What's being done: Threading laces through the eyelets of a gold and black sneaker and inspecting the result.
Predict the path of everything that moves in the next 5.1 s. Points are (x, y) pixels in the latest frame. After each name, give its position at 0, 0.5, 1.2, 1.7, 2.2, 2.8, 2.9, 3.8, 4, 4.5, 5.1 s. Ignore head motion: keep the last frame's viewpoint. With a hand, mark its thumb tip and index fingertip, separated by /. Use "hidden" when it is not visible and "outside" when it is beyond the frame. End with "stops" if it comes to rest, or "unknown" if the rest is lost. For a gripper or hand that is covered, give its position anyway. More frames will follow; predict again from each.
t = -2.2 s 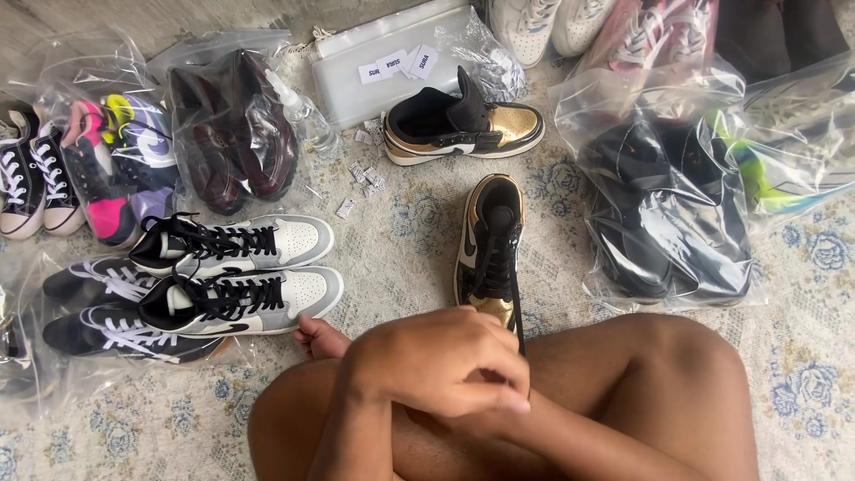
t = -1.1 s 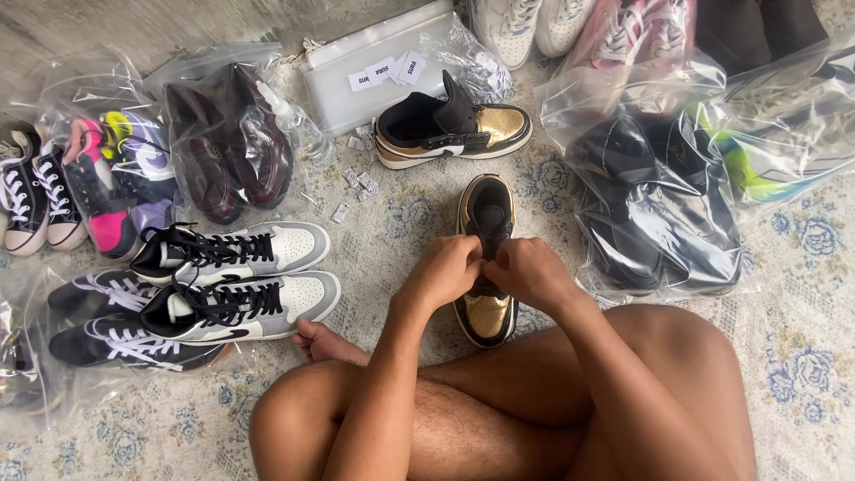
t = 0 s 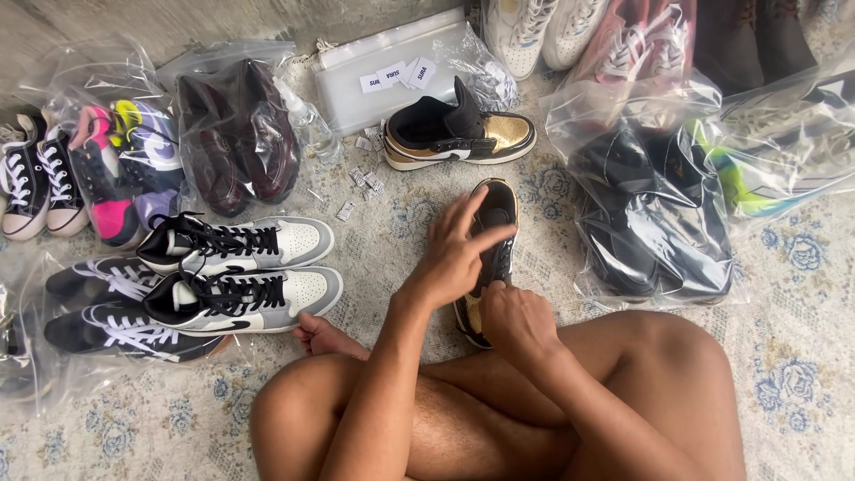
gold and black sneaker: (489, 262) (488, 258) (492, 257) (492, 259) (492, 260) (497, 262) (494, 261) (477, 241) (461, 215) (514, 190) (508, 194)
black shoelace: (496, 267) (506, 270) (501, 234) (499, 250) (491, 255) (498, 252) (498, 252) (496, 229) (480, 198) (527, 162) (525, 167)
left hand: (468, 249)/(513, 226) (510, 290)/(506, 271) (499, 259)/(481, 226) (480, 242)/(471, 225) (468, 244)/(465, 224) (455, 233)/(455, 227) (458, 228)/(454, 228) (415, 188)/(430, 179) (387, 192)/(397, 174) (445, 220)/(423, 167) (467, 241)/(411, 151)
right hand: (493, 302)/(499, 310) (521, 260)/(525, 277) (505, 188)/(499, 200) (505, 196)/(503, 190) (499, 209)/(478, 200) (476, 267)/(541, 222) (459, 276)/(527, 229) (527, 256)/(513, 215) (515, 301)/(513, 235) (612, 227)/(633, 146) (626, 192)/(617, 159)

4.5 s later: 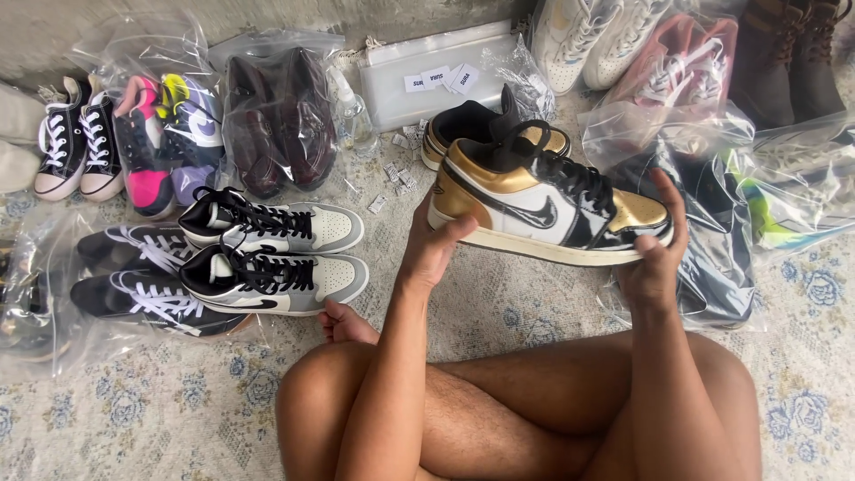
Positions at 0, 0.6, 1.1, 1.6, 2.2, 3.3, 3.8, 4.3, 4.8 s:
gold and black sneaker: (545, 200) (540, 204) (547, 215) (525, 215) (518, 229) (510, 237) (503, 250) (504, 298) (531, 232)
black shoelace: (566, 174) (563, 178) (575, 182) (527, 185) (508, 213) (494, 249) (494, 261) (484, 322) (503, 231)
left hand: (482, 223)/(462, 171) (507, 244)/(459, 153) (548, 265)/(512, 162) (496, 232)/(436, 150) (418, 222)/(415, 191) (413, 252)/(424, 196) (399, 258)/(421, 204) (417, 271)/(448, 220) (553, 244)/(485, 140)
right hand: (645, 241)/(664, 168) (653, 211)/(644, 179) (641, 209)/(614, 183) (629, 216)/(622, 187) (654, 219)/(627, 185) (637, 238)/(591, 214) (613, 254)/(547, 244) (559, 274)/(521, 275) (564, 238)/(560, 179)

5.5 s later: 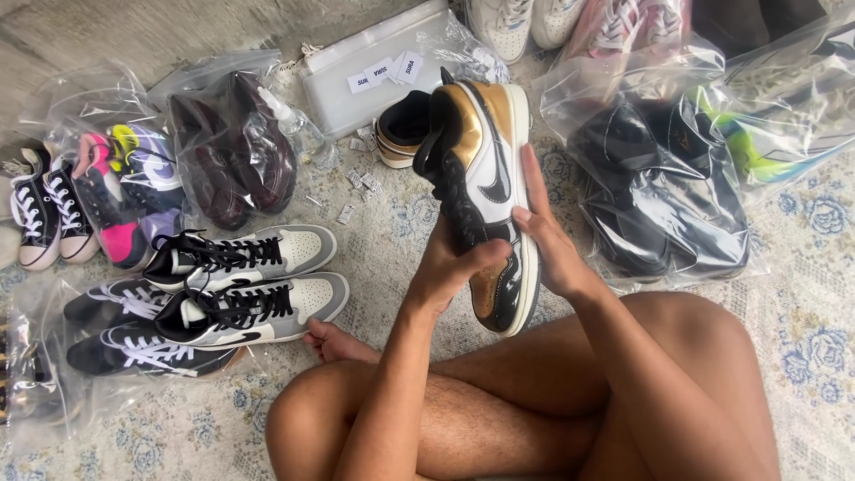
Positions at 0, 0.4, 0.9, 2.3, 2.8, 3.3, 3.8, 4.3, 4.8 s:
gold and black sneaker: (484, 203) (485, 202) (429, 236) (453, 227) (476, 225) (487, 222) (502, 221) (499, 224) (482, 220)
black shoelace: (457, 207) (453, 208) (413, 278) hidden hidden (498, 270) (517, 257) (513, 258) (510, 229)
left hand: (516, 247)/(498, 195) (505, 254)/(497, 208) (408, 199)/(387, 178) (460, 244)/(445, 184) (478, 239)/(464, 187) (469, 215)/(451, 169) (487, 225)/(472, 206) (476, 211)/(477, 193) (453, 198)/(455, 191)
right hand: (521, 210)/(531, 146) (522, 210)/(531, 145) (451, 257)/(461, 186) (473, 255)/(495, 203) (523, 206)/(502, 182) (535, 203)/(504, 178) (529, 196)/(517, 162) (506, 188)/(504, 159) (492, 192)/(497, 136)

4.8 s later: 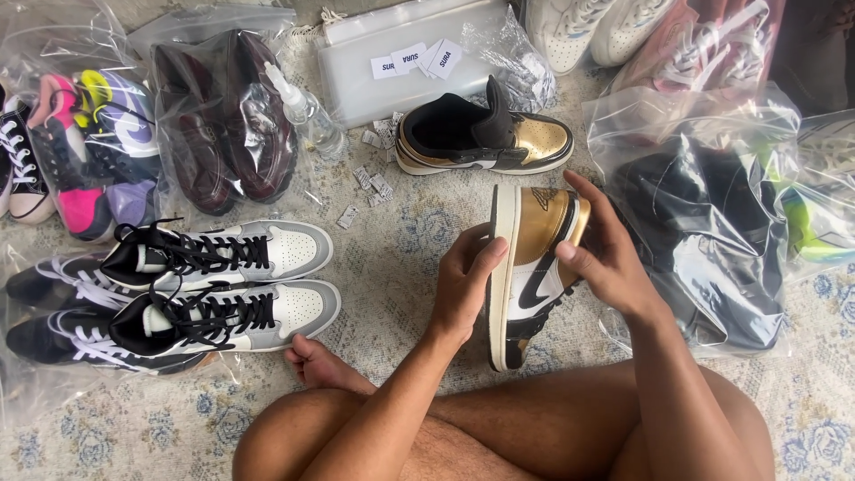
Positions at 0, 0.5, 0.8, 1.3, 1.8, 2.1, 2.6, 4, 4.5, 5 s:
gold and black sneaker: (534, 271) (544, 254) (547, 252) (543, 240) (548, 232) (536, 230) (472, 188) (492, 188) (501, 203) (491, 207)
black shoelace: (566, 290) hidden hidden hidden hidden hidden (525, 175) (523, 157) (519, 174) (472, 220)
left hand: (506, 241)/(503, 224) (534, 287)/(502, 220) (541, 303)/(504, 228) (542, 290)/(500, 214) (550, 294)/(512, 230) (511, 256)/(456, 194) (415, 217)/(368, 183) (395, 216)/(363, 187) (399, 240)/(386, 186) (474, 250)/(441, 188)
right hand: (558, 249)/(569, 174) (564, 264)/(597, 165) (569, 266)/(594, 170) (575, 261)/(592, 165) (587, 243)/(600, 160) (553, 239)/(585, 164) (528, 248)/(529, 196) (658, 212)/(593, 203) (639, 215)/(603, 169) (531, 288)/(588, 250)

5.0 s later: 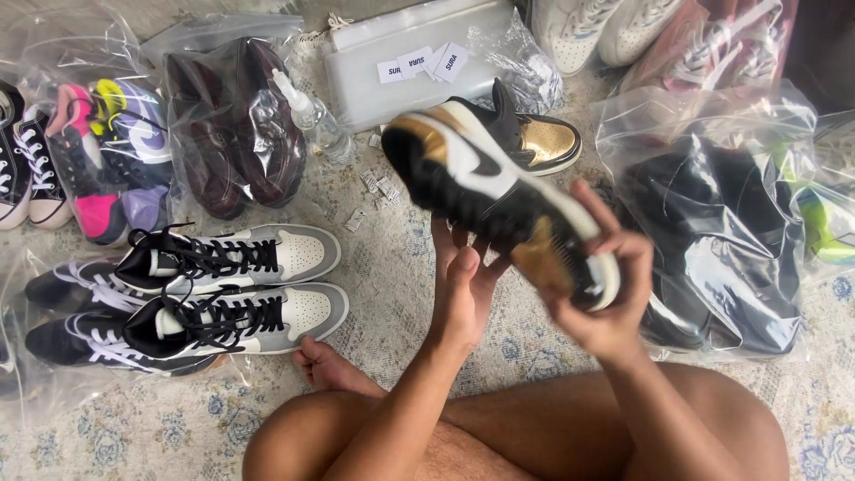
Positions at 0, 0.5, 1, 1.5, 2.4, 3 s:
gold and black sneaker: (497, 203) (502, 217) (565, 265) (550, 230) (525, 270) (511, 273)
black shoelace: (478, 216) (456, 232) (525, 268) (534, 274) (527, 300) (512, 286)
left hand: (480, 246)/(448, 185) (514, 278)/(492, 205) (549, 327)/(566, 236) (528, 267)/(517, 187) (503, 253)/(486, 202) (509, 222)/(490, 211)
right hand: (539, 285)/(597, 246) (536, 334)/(505, 248) (675, 197)/(652, 147) (576, 248)/(617, 172) (565, 239)/(556, 184) (543, 222)/(539, 196)

